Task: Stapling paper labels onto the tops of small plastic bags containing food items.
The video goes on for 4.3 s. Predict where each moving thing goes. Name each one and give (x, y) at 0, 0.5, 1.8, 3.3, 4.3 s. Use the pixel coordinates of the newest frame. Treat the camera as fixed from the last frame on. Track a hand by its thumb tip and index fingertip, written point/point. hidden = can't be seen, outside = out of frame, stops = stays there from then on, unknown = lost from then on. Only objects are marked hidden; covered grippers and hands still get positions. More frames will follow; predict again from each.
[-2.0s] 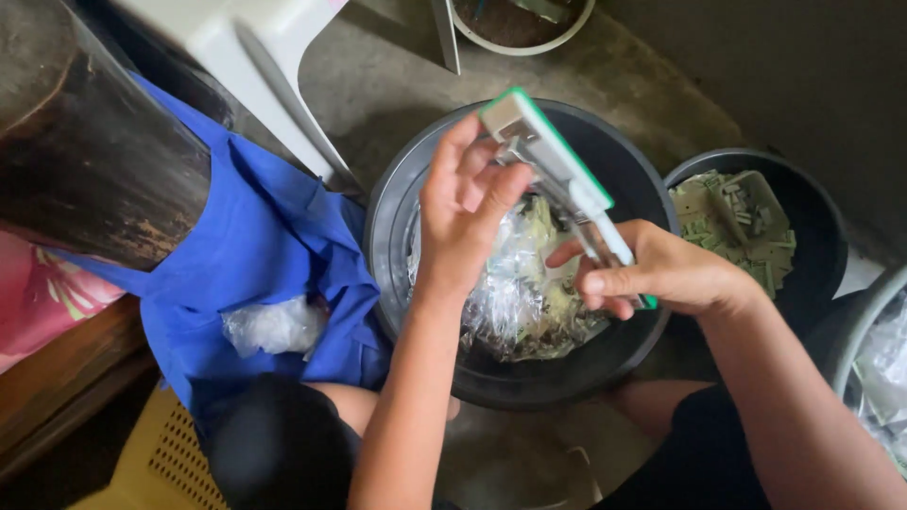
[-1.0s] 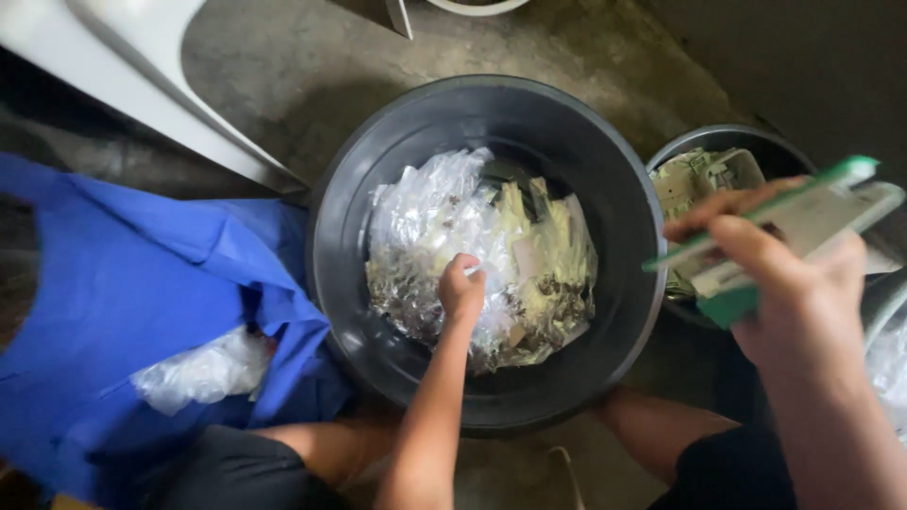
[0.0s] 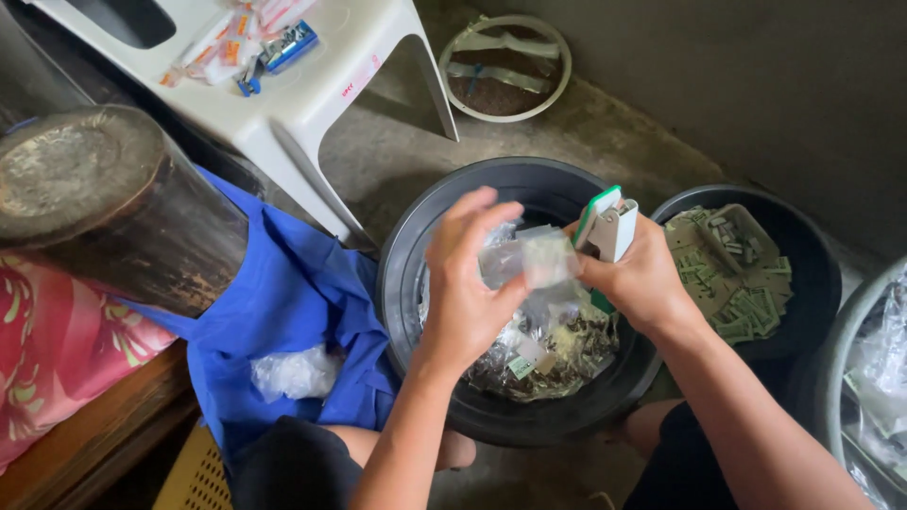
green and white stapler: (605, 231) (617, 233) (615, 201) (623, 238) (612, 243)
labeled bundle of small plastic bags: (536, 269) (542, 275) (563, 288) (556, 273) (531, 278)
left hand: (532, 268)/(517, 208) (530, 254)/(545, 250) (554, 274)/(541, 265) (542, 259)/(511, 254) (523, 276)/(510, 237)
right hand: (557, 263)/(569, 238) (557, 261)/(579, 242) (590, 178)/(604, 211) (581, 260)/(601, 249) (578, 269)/(600, 254)

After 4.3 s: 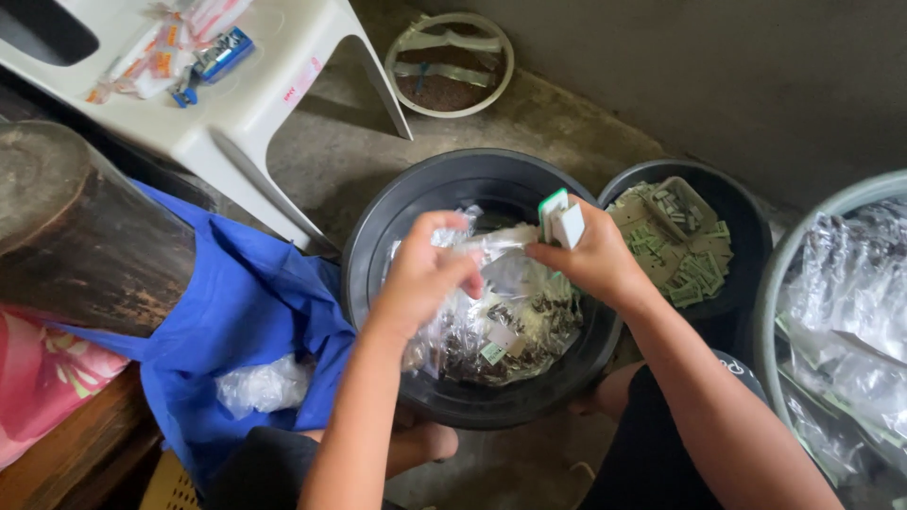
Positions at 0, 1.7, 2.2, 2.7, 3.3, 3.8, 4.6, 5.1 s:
green and white stapler: (561, 221) hidden (582, 274) (569, 276) (548, 280) (653, 277) (555, 226) (561, 204)
green paper label: hidden hidden hidden hidden (499, 300) (595, 301) (503, 243) (496, 219)
small clear plastic food bag: hidden hidden hidden hidden hidden (414, 275) (436, 209) (490, 232)
right hand: (532, 249)/(551, 233) outside (597, 296)/(594, 262) (522, 357)/(522, 334) (518, 309)/(526, 287) (622, 293)/(628, 286) (530, 244)/(547, 229) (515, 227)/(533, 208)

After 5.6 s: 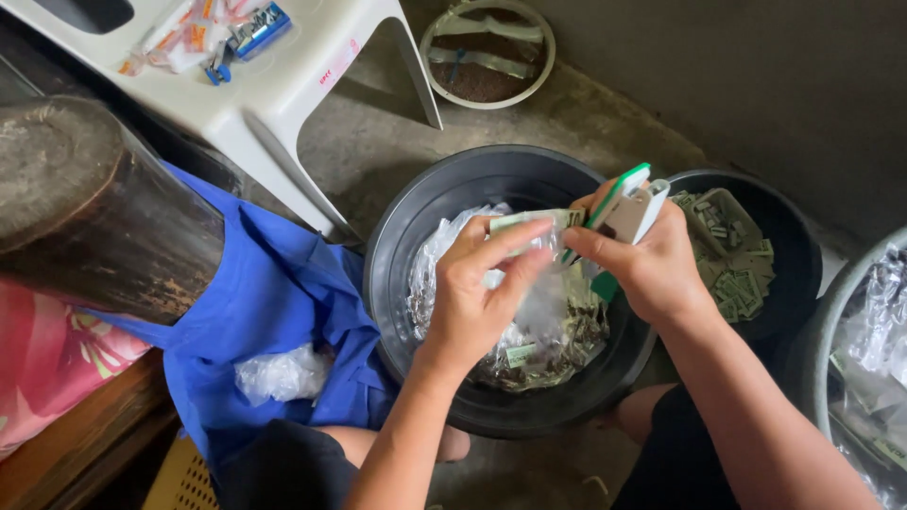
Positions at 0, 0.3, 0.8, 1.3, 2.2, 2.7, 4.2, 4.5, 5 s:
green and white stapler: (621, 215) (663, 190) (596, 200) (692, 223) (631, 213) (595, 207) (592, 201) (631, 197) (681, 205)
green paper label: (536, 222) (532, 244) (549, 260) (606, 238) (564, 226) (552, 215) hidden (566, 233) (598, 206)
small clear plastic food bag: (543, 283) (536, 282) (563, 302) (577, 245) (563, 254) (551, 243) (565, 298) (558, 275) (576, 243)
small clear plastic food bag: hidden hidden hidden (477, 210) (468, 185) (539, 195) hidden hidden hidden
left hand: (546, 257)/(547, 222) (527, 252)/(512, 235) (561, 265)/(547, 254) (470, 205)/(476, 193) (464, 205)/(457, 205) (541, 268)/(531, 207) (560, 266)/(551, 260) (547, 246)/(558, 231) (567, 213)/(576, 192)
right hand: (557, 236)/(585, 221) (645, 158)/(659, 142) (580, 176)/(589, 195) (634, 239)/(649, 220) (592, 230)/(610, 214) (566, 224)/(594, 209) (568, 173)/(581, 209) (611, 170)/(607, 189) (628, 219)/(647, 195)

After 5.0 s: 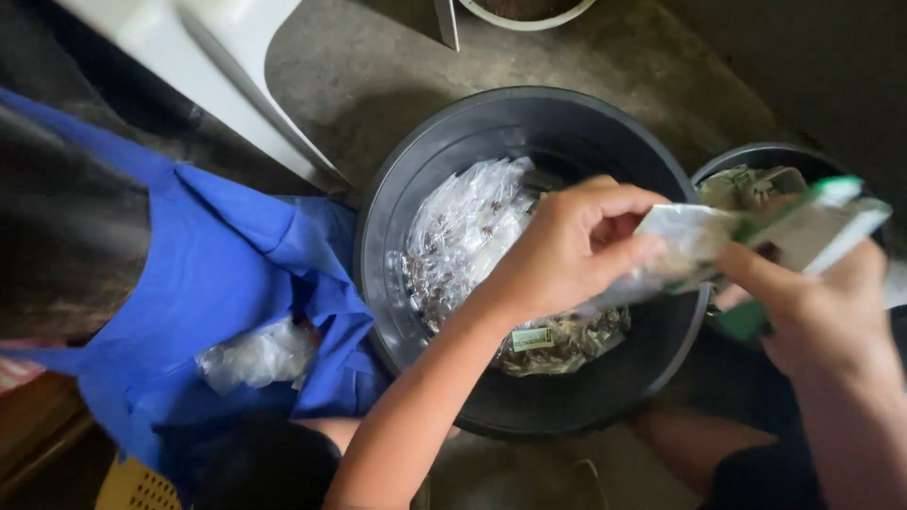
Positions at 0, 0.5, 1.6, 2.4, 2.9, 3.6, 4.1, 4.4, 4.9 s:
green and white stapler: (808, 241) (816, 301) (777, 287) (833, 258) (727, 230) (700, 228) (687, 287) (617, 287) (637, 271)
green paper label: (687, 227) (755, 266) (664, 289) (641, 287) (634, 297) (645, 311) (605, 269) (580, 259) (570, 271)
small clear plastic food bag: (645, 272) (681, 272) (652, 352) (636, 358) (630, 363) (661, 378) (593, 319) (580, 321) (563, 323)
left hand: (649, 240)/(664, 207) (467, 258)/(463, 255) (697, 324)/(698, 261) (651, 298)/(650, 279) (621, 309)/(609, 296) (645, 315)/(639, 316) (584, 294)/(546, 268) (602, 319)/(560, 235) (541, 289)/(546, 263)
right hand: (722, 247)/(753, 213) (773, 281)/(817, 266) (665, 286)/(724, 274) (789, 213)/(785, 227) (709, 190)/(712, 230) (678, 187)/(683, 231) (624, 306)/(646, 294) (614, 300)/(636, 273) (629, 291)/(647, 267)

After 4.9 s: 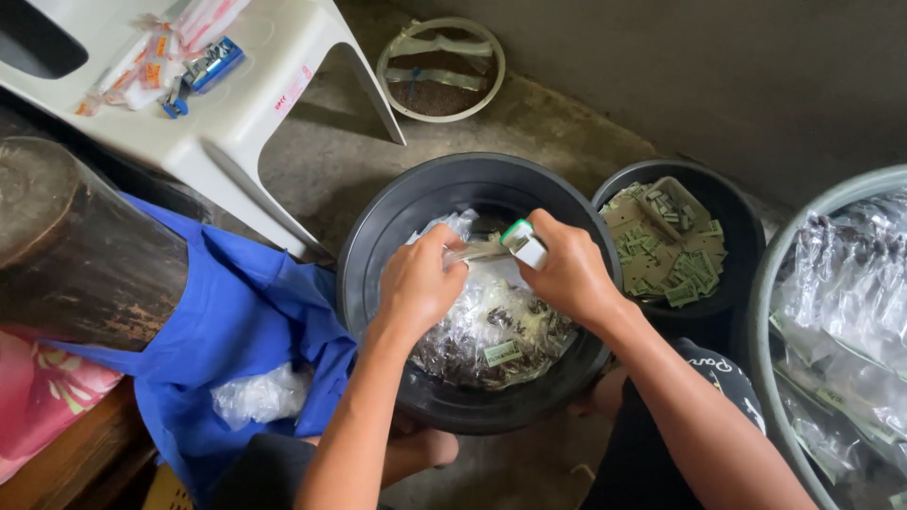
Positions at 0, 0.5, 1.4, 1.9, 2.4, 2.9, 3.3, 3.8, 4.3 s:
green and white stapler: (524, 244) (539, 236) (865, 187) (733, 223) (642, 249) (576, 267) (635, 237) (607, 225) (576, 179)
green paper label: (478, 252) (506, 245) (772, 192) hidden hidden hidden hidden hidden hidden
green paper label: (502, 353) (502, 353) (502, 353) (500, 350) (521, 329) (546, 302) (586, 268) (557, 250) (498, 197)
small clear plastic food bag: (482, 290) (464, 301) (699, 279) hidden hidden hidden hidden hidden hidden
small clear plastic food bag: hidden hidden hidden hidden hidden hidden hidden (453, 261) (499, 215)
left hand: (457, 265)/(460, 250) (426, 235)/(437, 204) (517, 398)/(522, 382) (473, 374)/(476, 356) (504, 346)/(505, 337) (527, 290)/(534, 285) (492, 305)/(484, 302) (461, 257)/(451, 268) (490, 233)/(455, 215)
right hand: (524, 260)/(529, 238) (522, 266)/(535, 244) (824, 201)/(847, 193) unknown

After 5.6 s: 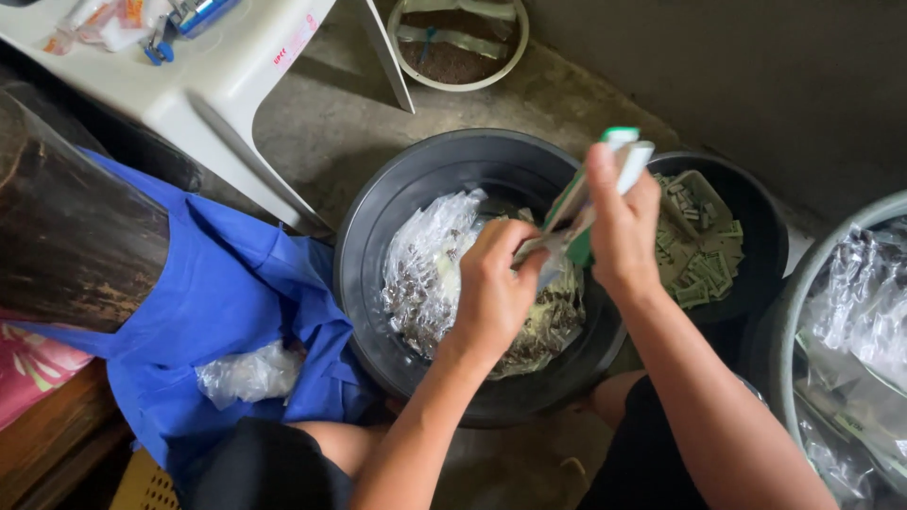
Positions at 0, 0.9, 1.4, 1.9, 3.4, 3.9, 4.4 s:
green and white stapler: (595, 191) (713, 199) (692, 202) (578, 200) (585, 184) (674, 191) (722, 226)
green paper label: (539, 248) (623, 209) (611, 217) (536, 211) hidden (586, 192) (666, 217)
small clear plastic food bag: (553, 276) (624, 229) (593, 246) (542, 249) (555, 302) (564, 235) (605, 237)
small clear plastic food bag: hidden hidden (469, 283) (508, 209) hidden hidden hidden
left hand: (549, 251)/(541, 242) (496, 243)/(498, 244) (470, 283)/(470, 286) (525, 236)/(519, 261) (551, 255)/(538, 244) (539, 202)/(545, 185) (478, 286)/(475, 288)
right hand: (605, 153)/(587, 184) (649, 209)/(662, 198) (635, 214)/(655, 198) (552, 219)/(579, 203) (558, 156)/(574, 192) (616, 209)/(647, 202) (689, 230)/(722, 210)

